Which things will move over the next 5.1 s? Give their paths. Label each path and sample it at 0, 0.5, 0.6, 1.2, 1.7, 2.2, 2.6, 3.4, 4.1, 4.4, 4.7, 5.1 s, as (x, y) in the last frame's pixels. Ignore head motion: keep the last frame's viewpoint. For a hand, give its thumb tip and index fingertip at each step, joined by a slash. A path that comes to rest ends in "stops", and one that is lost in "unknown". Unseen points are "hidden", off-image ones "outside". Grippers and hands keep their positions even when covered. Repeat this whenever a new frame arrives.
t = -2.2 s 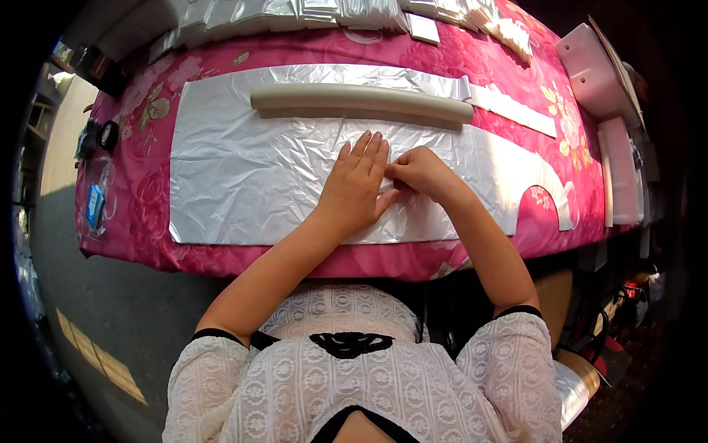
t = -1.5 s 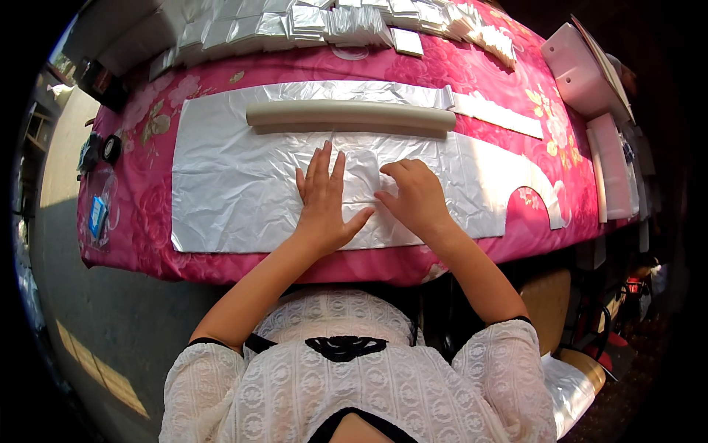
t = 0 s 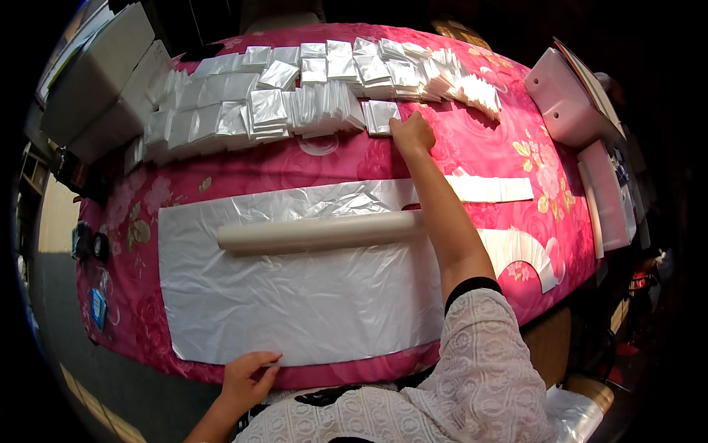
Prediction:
white plastic pipe: (330, 231) (338, 263) (350, 278) (409, 299) (406, 301) (406, 301) (406, 301) (405, 310) (403, 302) stops
thin white plastic apron: (321, 282) (321, 282) (321, 282) (349, 268) (356, 288) (331, 288) (343, 277) (325, 277) (321, 295) (321, 295) (330, 284) (330, 280)
left hand: (277, 369)/(278, 356) (327, 347)/(330, 320) (353, 342)/(353, 302) (412, 355)/(419, 314) (352, 316)/(355, 309) (349, 339)/(341, 329) (303, 307)/(305, 305) (209, 300)/(211, 279) (183, 395)/(189, 382) (363, 300)/(371, 267) (379, 302)/(377, 266) (380, 302)/(375, 266)
right hand: (391, 120)/(408, 119) (386, 300)/(388, 267) (381, 328)/(385, 294) (529, 249)/(533, 245) (371, 378)/(368, 357) (345, 353)/(347, 334) (541, 253)/(538, 254) (399, 382)/(407, 371) (400, 385)/(407, 375) (400, 384)/(408, 375) (400, 382)/(412, 376) (393, 216)/(393, 240)

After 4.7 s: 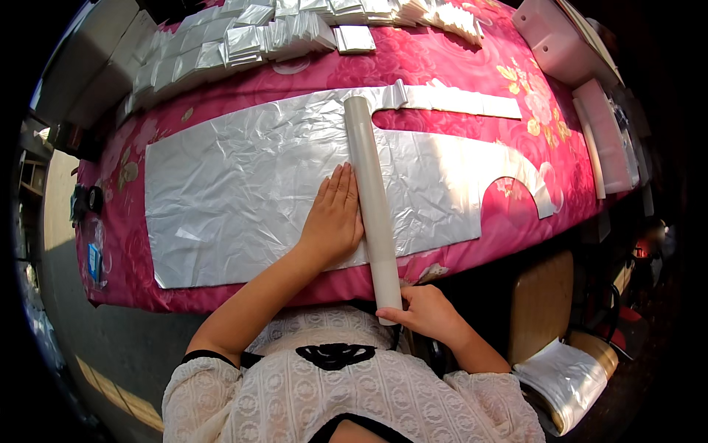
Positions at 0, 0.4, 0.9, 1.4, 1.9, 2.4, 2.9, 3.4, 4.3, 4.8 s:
white plastic pipe: (373, 206) (374, 205) (374, 205) (374, 205) (374, 205) (374, 205) (374, 205) (267, 213) (180, 231) (168, 238)
thin white plastic apron: (304, 194) (304, 190) (306, 193) (280, 188) (314, 172) (296, 189) (289, 193) (262, 202) (177, 200) (162, 201)
left hand: (357, 213)/(352, 174) (357, 214)/(351, 174) (358, 213)/(352, 173) (321, 194)/(324, 158) (240, 180)/(262, 160) (231, 193)/(226, 175) (158, 216)/(150, 208) (148, 255)/(140, 241) (205, 309)/(177, 291) (178, 337)/(206, 295)
right hand: (380, 304)/(397, 301) (365, 121)/(369, 148) (510, 76)/(498, 66) (351, 66)/(328, 37) (237, 231)/(245, 162) (558, 94)/(527, 88) (419, 203)/(417, 154) (260, 345)/(225, 307) (151, 237)/(138, 217) (133, 192)/(141, 185)

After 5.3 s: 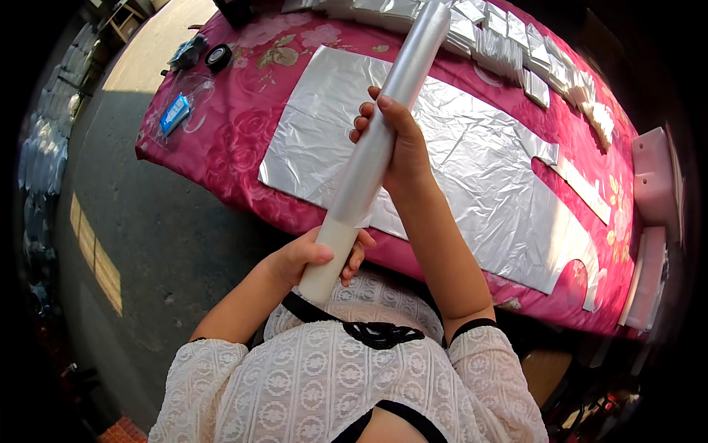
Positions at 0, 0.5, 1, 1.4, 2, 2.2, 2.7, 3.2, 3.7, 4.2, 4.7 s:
white plastic pipe: (374, 150) (391, 173) (372, 222) (353, 241) (324, 262) (380, 254) (438, 199) (438, 199) (533, 160) (470, 217) (528, 195)
thin white plastic apron: (387, 111) (409, 146) (404, 195) (394, 205) (494, 184) (470, 189) (464, 171) (462, 172) (463, 173) (467, 171) (463, 193)
left hand: (330, 250)/(372, 235) (356, 208)/(364, 225) (327, 258)/(341, 276) (332, 261)/(344, 276) (282, 288)/(292, 284) (311, 267)/(321, 247) (422, 275)/(446, 233) (420, 289)/(442, 238) (424, 291)/(448, 241) (426, 290)/(456, 239) (421, 287)/(460, 247)
right hand: (384, 97)/(372, 93) (405, 115)/(406, 110) (482, 132)/(473, 133) (443, 156)/(444, 163) (553, 155)/(551, 159) (529, 143)/(526, 147) (491, 133)/(491, 139) (495, 158)/(503, 135) (541, 199)/(549, 179) (497, 242)/(498, 213) (541, 234)/(550, 209)

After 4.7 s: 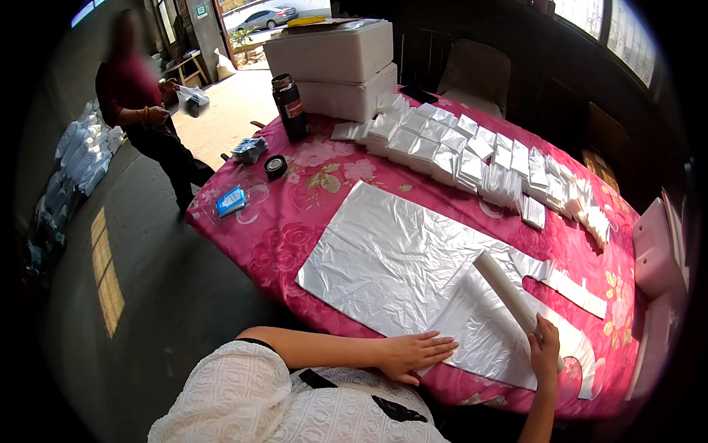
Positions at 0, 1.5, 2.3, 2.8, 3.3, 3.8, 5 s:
white plastic pipe: (518, 307) (478, 265) (478, 264) (474, 319) (476, 262) stops
thin white plastic apron: (459, 310) (455, 306) (455, 306) (463, 298) (451, 314) (450, 319) (449, 325)
left hand: (416, 386)/(452, 353) (455, 110)/(455, 121) (448, 336)/(469, 312) (429, 374)/(457, 338) (409, 375)/(436, 365) (400, 374)/(418, 370) (426, 333)/(448, 317)
right hand: (530, 338)/(538, 316) (493, 278)/(493, 258) (492, 279)/(492, 260) (490, 333)/(490, 311) (490, 274)/(489, 254) (457, 341)/(452, 320) (457, 340)/(454, 327)

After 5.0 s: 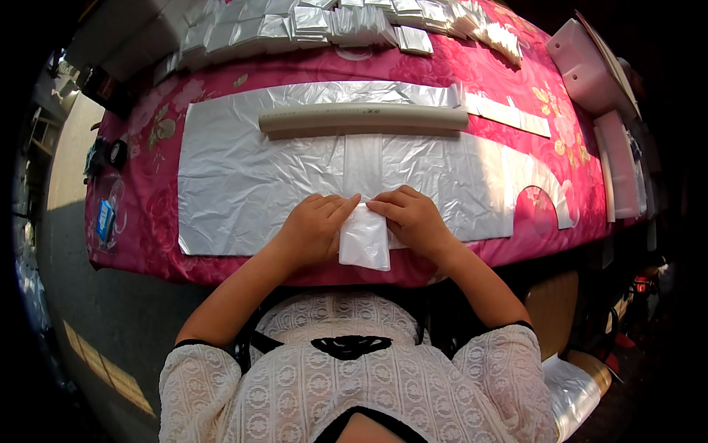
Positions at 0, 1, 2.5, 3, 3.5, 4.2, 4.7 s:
thin white plastic apron: (363, 205) (365, 163) (361, 203) (368, 198) (368, 202) (367, 202) (367, 218)
left hand: (342, 226)/(357, 195) (351, 202)/(360, 171) (332, 247)/(338, 190) (358, 198)/(379, 159) (368, 194)/(383, 147) (346, 260)/(352, 249) (348, 268)/(349, 256)
right hand: (385, 216)/(373, 203) (380, 186)/(370, 161) (377, 222)/(373, 209) (371, 251)/(356, 228) (346, 280)/(335, 233) (382, 234)/(371, 211) (389, 227)/(371, 219)

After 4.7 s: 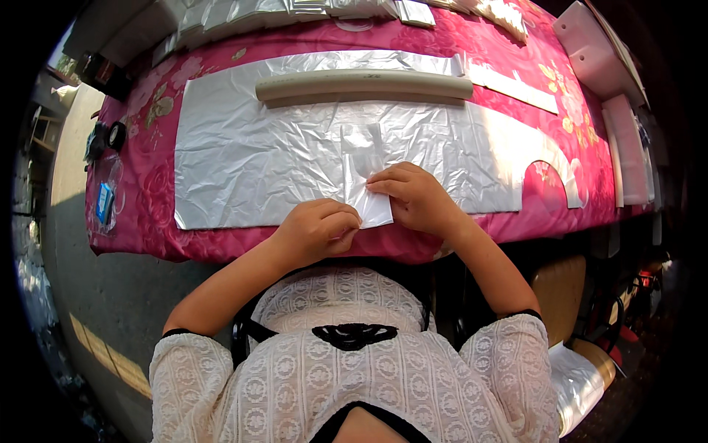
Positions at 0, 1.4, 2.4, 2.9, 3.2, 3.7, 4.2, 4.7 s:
white plastic pipe: (365, 83) (365, 83) (365, 83) (365, 83) (365, 83) (385, 95) (413, 149) (435, 151)
thin white plastic apron: (367, 183) (370, 169) (282, 266) (434, 8) (429, 19) (424, 12) stops
thin white plastic apron: (323, 146) (323, 146) (323, 146) (323, 146) (323, 146) (323, 146) (323, 146) (370, 146)
left hand: (349, 240)/(349, 227) (395, 200)/(364, 134) (290, 277)/(290, 272) (326, 234)/(331, 203) (334, 230)/(341, 201) (384, 200)/(388, 153) (422, 206)/(417, 147) (447, 198)/(441, 149)
right hand: (392, 197)/(372, 188) (380, 174)/(390, 184) (284, 272)/(273, 245) (442, 18)/(442, 21) (435, 27)/(453, 25) (438, 159)/(444, 129) (517, 158)/(520, 141) (508, 161)/(515, 159)

